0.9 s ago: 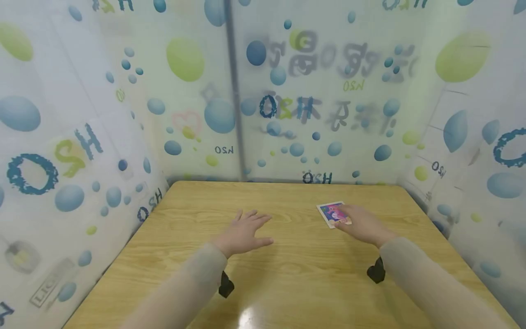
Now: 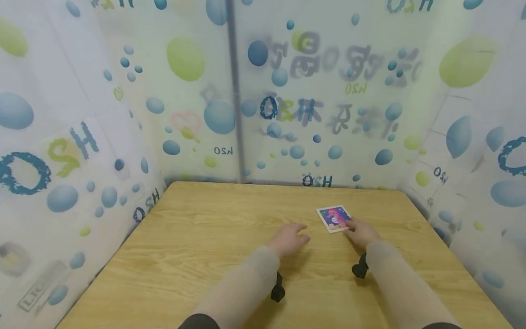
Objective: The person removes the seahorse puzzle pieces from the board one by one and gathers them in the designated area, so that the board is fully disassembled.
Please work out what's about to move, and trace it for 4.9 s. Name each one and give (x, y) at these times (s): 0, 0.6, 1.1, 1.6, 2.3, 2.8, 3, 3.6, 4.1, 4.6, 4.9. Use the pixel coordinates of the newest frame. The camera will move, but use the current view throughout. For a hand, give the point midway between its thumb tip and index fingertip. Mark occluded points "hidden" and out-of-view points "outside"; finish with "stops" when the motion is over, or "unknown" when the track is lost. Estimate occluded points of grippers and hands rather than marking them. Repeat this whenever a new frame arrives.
seahorse puzzle board: (336, 218) (317, 219) (303, 220) (293, 224) (285, 240) (283, 249) stops
blue puzzle piece: hidden hidden hidden hidden (276, 233) (272, 240) stops
pink puzzle piece with seahorse eye: hidden hidden hidden hidden (285, 233) (282, 240) stops
left hand: (304, 231) (300, 233) (292, 234) (282, 242) (272, 262) (269, 273) (268, 276) (267, 277) (276, 273) stops
right hand: (341, 226) (320, 230) (304, 233) (296, 241) (290, 261) (288, 271) (288, 274) (291, 263) (291, 263) (288, 254) (274, 239)

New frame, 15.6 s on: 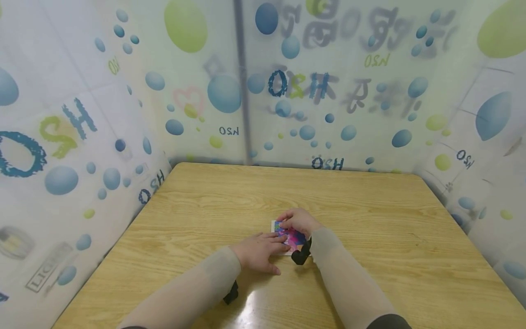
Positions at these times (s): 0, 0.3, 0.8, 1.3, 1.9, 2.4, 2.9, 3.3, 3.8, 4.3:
blue puzzle piece: (279, 225) (279, 224) (284, 218) (311, 213) (324, 213) stops
right hand: (274, 223) (274, 221) (281, 216) (305, 210) (320, 210) (320, 211) (320, 211) (319, 208) (311, 206) (298, 209)

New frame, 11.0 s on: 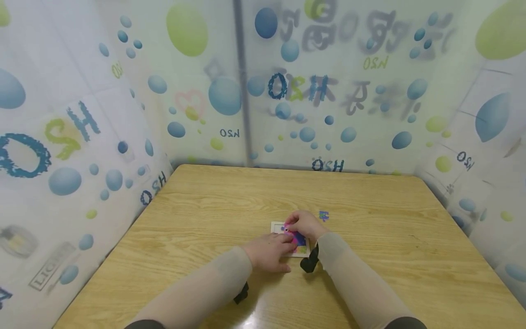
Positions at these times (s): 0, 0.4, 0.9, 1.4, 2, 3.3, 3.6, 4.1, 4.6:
pink puzzle piece with seahorse eye: (287, 228) (287, 228) (287, 227) (287, 226) (287, 226) (312, 218) (321, 216) (333, 216) (338, 217)
right hand: (282, 228) (282, 227) (283, 228) (283, 227) (283, 226) (307, 217) (316, 215) (328, 214) (333, 216)

